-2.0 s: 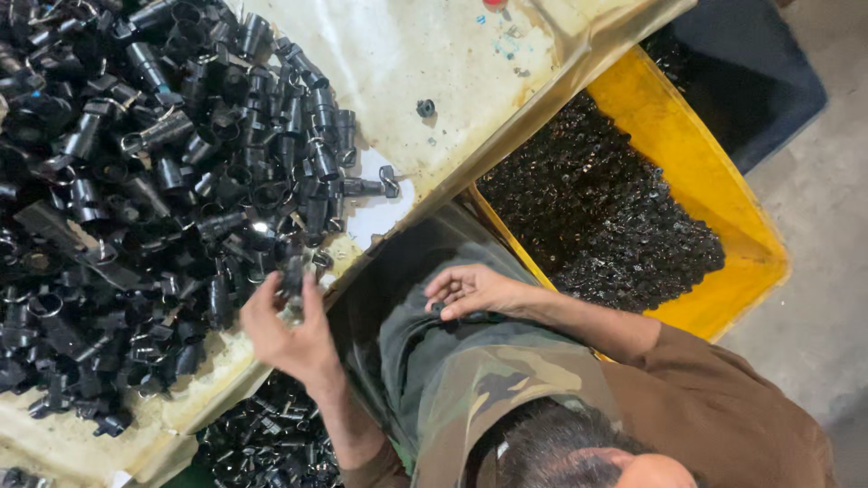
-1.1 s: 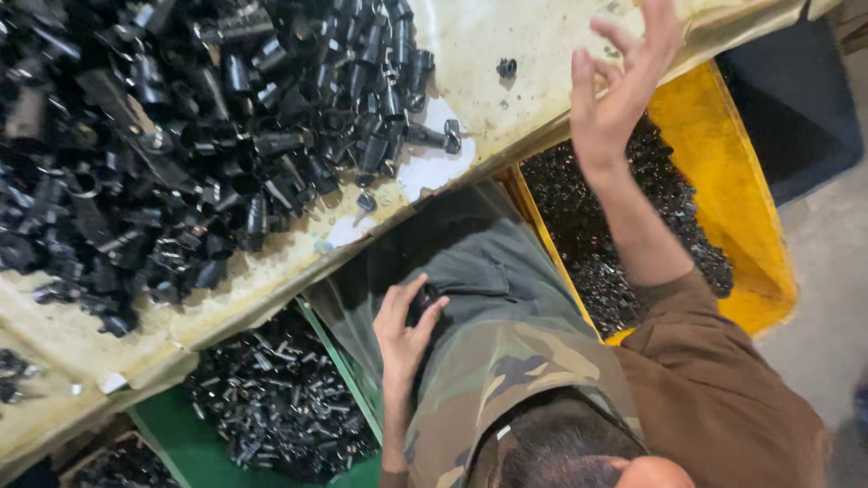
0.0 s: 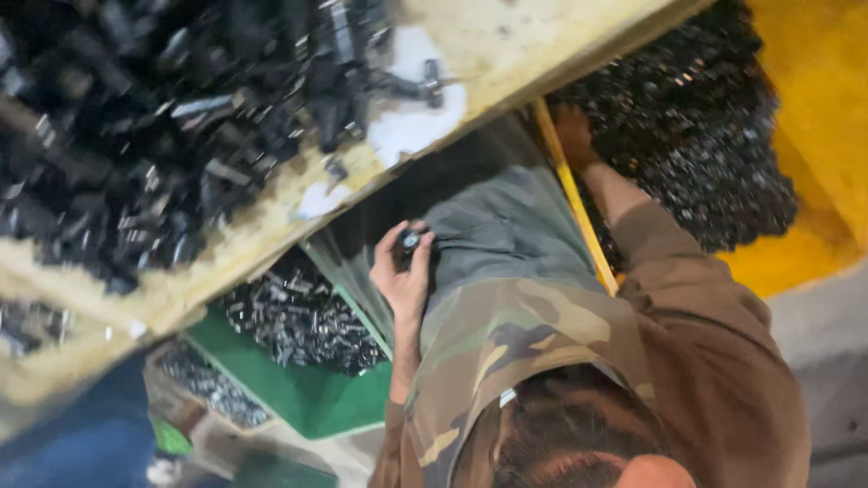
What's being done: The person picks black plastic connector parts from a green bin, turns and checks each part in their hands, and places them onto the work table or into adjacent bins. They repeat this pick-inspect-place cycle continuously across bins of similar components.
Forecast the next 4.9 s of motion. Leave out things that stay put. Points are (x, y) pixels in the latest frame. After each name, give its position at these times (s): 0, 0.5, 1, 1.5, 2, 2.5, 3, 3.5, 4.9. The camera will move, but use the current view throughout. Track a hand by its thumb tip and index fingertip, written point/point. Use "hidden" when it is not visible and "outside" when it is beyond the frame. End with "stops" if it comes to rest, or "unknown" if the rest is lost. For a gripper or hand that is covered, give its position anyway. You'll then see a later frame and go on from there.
black lock barrel: (408, 241) (470, 221) (464, 12) (352, 76) (424, 218) (430, 242) (420, 252) (334, 275) hidden
handful of small black contact caps: hidden hidden (592, 115) (593, 135) (477, 230) (488, 184) (451, 225) (466, 186) (471, 171)
left hand: (425, 240)/(404, 225) (470, 230)/(464, 206) (478, 9)/outside (358, 74)/(329, 59) (435, 224)/(414, 197) (453, 258)/(419, 230) (435, 252)/(395, 225) (341, 269)/(318, 263) (438, 227)/(402, 199)
right hand: (528, 127)/(543, 107) (562, 71)/(550, 70) (590, 86)/(582, 70) (600, 96)/(584, 89) (466, 211)/(456, 230) (462, 210)/(468, 195) (432, 236)/(429, 226) (449, 174)/(427, 171) (454, 189)/(454, 175)

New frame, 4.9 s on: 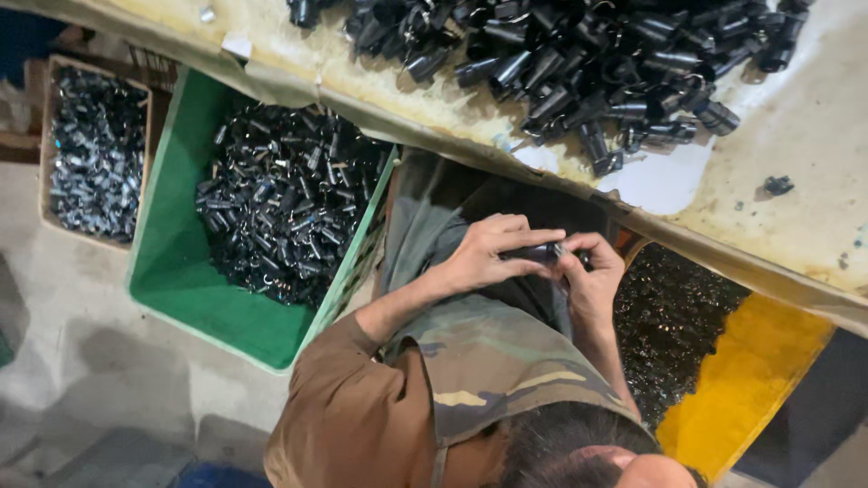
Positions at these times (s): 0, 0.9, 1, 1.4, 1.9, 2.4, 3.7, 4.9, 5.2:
handful of small black contact caps: (579, 258) (558, 266) (550, 278) (551, 266) (553, 262) (578, 250) (543, 270) (561, 259) (545, 250)
black lock barrel: hidden hidden hidden hidden hidden hidden (375, 5) (515, 253) (490, 239)
left hand: (538, 267)/(552, 226) (380, 190)/(367, 180) (365, 186)/(354, 175) (449, 88)/(451, 55) (426, 78)/(417, 34) (541, 255)/(559, 218) (396, 23)/outside (513, 268)/(529, 228) (466, 226)/(463, 202)
right hand: (558, 255)/(562, 247) (563, 243)/(553, 233) (553, 252)/(541, 245) (564, 249)/(543, 240) (562, 254)/(550, 236) (577, 245)/(580, 241) (557, 234)/(536, 223) (536, 257)/(532, 245) (537, 223)/(530, 211)

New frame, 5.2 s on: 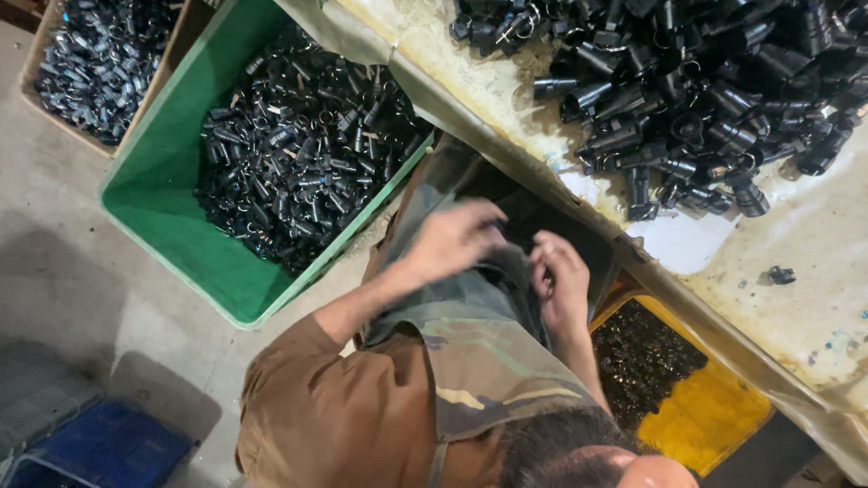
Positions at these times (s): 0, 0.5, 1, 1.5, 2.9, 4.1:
handful of small black contact caps: (547, 278) (542, 297) (551, 302) (587, 277) (548, 279) (567, 297)
black lock barrel: hidden outside outside (545, 260) hidden hidden
black lock barrel: hidden hidden hidden hidden (495, 50) (531, 282)
left hand: (486, 233)/(489, 209) (412, 0)/outside (451, 14)/outside (537, 275)/(567, 240) (485, 69)/(492, 31) (527, 294)/(556, 257)
right hand: (546, 250)/(542, 237) (558, 265)/(536, 261) (577, 279)/(561, 264) (565, 263)/(569, 256) (547, 281)/(553, 262) (543, 285)/(542, 278)

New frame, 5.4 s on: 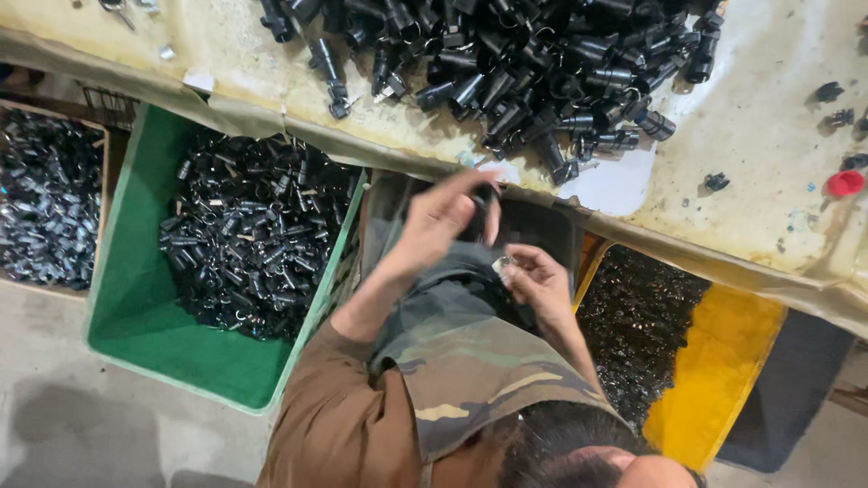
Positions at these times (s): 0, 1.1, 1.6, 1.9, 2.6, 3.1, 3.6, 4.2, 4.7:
handful of small black contact caps: hidden hidden hidden hidden (619, 307) (655, 327) (580, 296) (564, 289) (553, 274)
black lock barrel: hidden hidden hidden hidden hidden hidden (631, 110) (523, 276) (513, 266)
left hand: (471, 205)/(498, 176) (352, 215)/(333, 202) (435, 40)/(424, 13) (442, 45)/(433, 23) (513, 115)/(522, 98) (644, 135)/(675, 111) (644, 136)/(647, 94) (529, 297)/(551, 261) (511, 280)/(529, 236)
right hand: (514, 269)/(513, 254) (598, 262)/(596, 259) (527, 296)/(528, 290) (530, 300)/(534, 290) (645, 301)/(638, 286) (687, 327)/(681, 309) (603, 286)/(588, 273) (545, 283)/(551, 280) (526, 263)/(528, 262)

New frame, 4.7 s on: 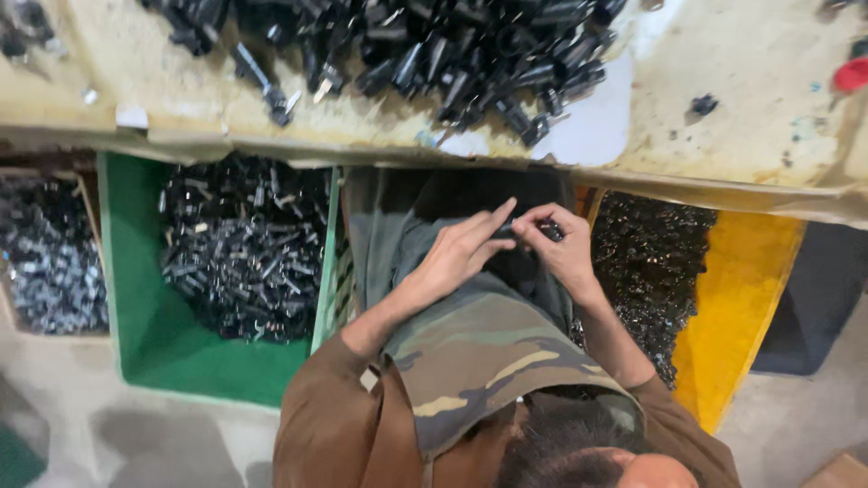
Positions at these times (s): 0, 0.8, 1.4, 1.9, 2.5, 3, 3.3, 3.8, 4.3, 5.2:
handful of small black contact caps: (548, 230) (510, 234) (531, 253) (543, 243) (541, 234) (524, 253) (520, 234) (543, 236) (526, 245) (518, 247)
black lock barrel: (502, 233) (459, 239) hidden hidden hidden hidden hidden hidden hidden hidden
black lock barrel: hidden hidden hidden (474, 85) (498, 232) (481, 258) hidden hidden hidden hidden
black lock barrel: hidden (375, 75) (375, 75) (375, 75) (375, 75) (375, 75) (375, 75) (397, 111) (419, 147) (471, 250)
left hand: (503, 247)/(511, 199) (470, 246)/(462, 222) (455, 106)/(430, 69) (483, 93)/(467, 50) (504, 250)/(512, 200) (488, 271)/(493, 227) (341, 205)/(325, 191) (395, 86)/(381, 43) (450, 152)/(418, 126) (478, 267)/(482, 223)
right hand: (518, 225)/(520, 223) (490, 227)/(480, 223) (541, 215)/(514, 200) (555, 228)/(531, 218) (515, 230)/(522, 222) (500, 251)/(495, 242) (509, 219)/(495, 199) (560, 222)/(531, 216) (535, 224)/(509, 207) (492, 249)/(489, 240)

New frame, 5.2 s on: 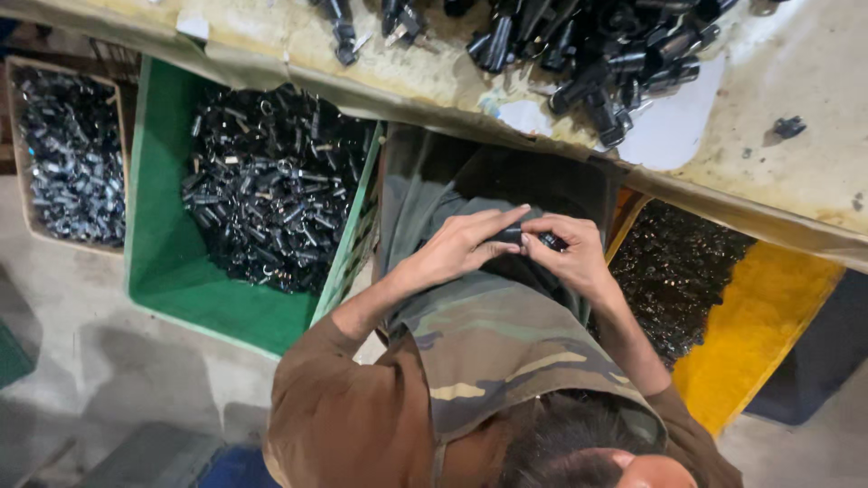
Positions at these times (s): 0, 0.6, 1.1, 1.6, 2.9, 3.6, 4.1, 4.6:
handful of small black contact caps: (552, 241) (540, 243) (560, 247) (564, 225) (562, 246) (558, 242) (542, 263) (544, 256)
black lock barrel: hidden hidden (472, 53) (518, 221) hidden hidden hidden hidden
black lock barrel: hidden hidden hidden (492, 49) (491, 45) (516, 235) (499, 258) hidden
left hand: (509, 252)/(524, 209) (440, 141)/(417, 123) (492, 90)/(478, 49) (521, 241)/(534, 187) (491, 63)/(475, 28) (519, 257)/(536, 208) (501, 268)/(514, 227) (405, 189)/(399, 179)
right hand: (525, 238)/(524, 228) (546, 217)/(525, 209) (560, 232)/(550, 217) (540, 224)/(545, 214) (567, 236)/(557, 224) (528, 240)/(538, 232) (514, 256)/(513, 250) (546, 235)/(527, 230)

